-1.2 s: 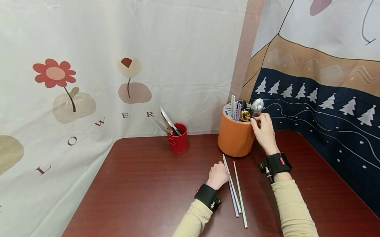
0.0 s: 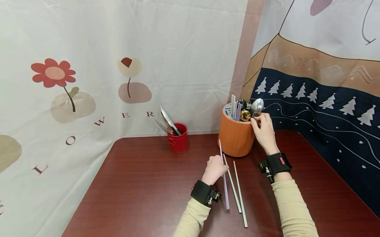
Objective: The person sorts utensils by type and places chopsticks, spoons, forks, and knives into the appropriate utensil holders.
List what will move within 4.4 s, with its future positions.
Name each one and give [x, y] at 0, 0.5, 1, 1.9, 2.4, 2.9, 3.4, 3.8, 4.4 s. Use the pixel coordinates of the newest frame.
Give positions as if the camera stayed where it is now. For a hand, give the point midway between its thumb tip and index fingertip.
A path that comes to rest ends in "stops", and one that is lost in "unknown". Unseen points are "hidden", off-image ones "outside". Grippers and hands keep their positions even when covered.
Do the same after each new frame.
purple chopstick: [224, 175] [223, 144] [225, 116] [229, 101] [230, 108] stops
pale green chopstick: [233, 184] [233, 184] [233, 184] [233, 184] [233, 184] [233, 184] [233, 184] [229, 185] [226, 173]
left hand: [225, 169] [225, 143] [229, 116] [235, 108] [234, 123] [232, 149] [231, 173] [230, 176] [228, 167]

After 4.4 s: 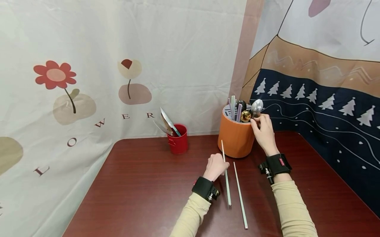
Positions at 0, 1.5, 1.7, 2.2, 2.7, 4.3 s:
pale green chopstick: [226, 174] [224, 103] [227, 103] hidden hidden hidden
left hand: [228, 168] [229, 107] [231, 107] [235, 113] [236, 137] [239, 179]

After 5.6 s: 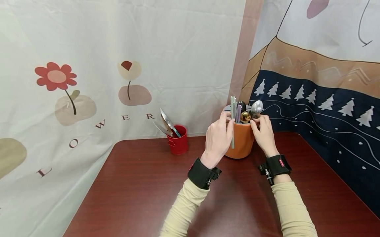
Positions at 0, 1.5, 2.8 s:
pale green chopstick: [232, 123] [233, 108] [234, 110]
left hand: [235, 117] [236, 116] [208, 146]

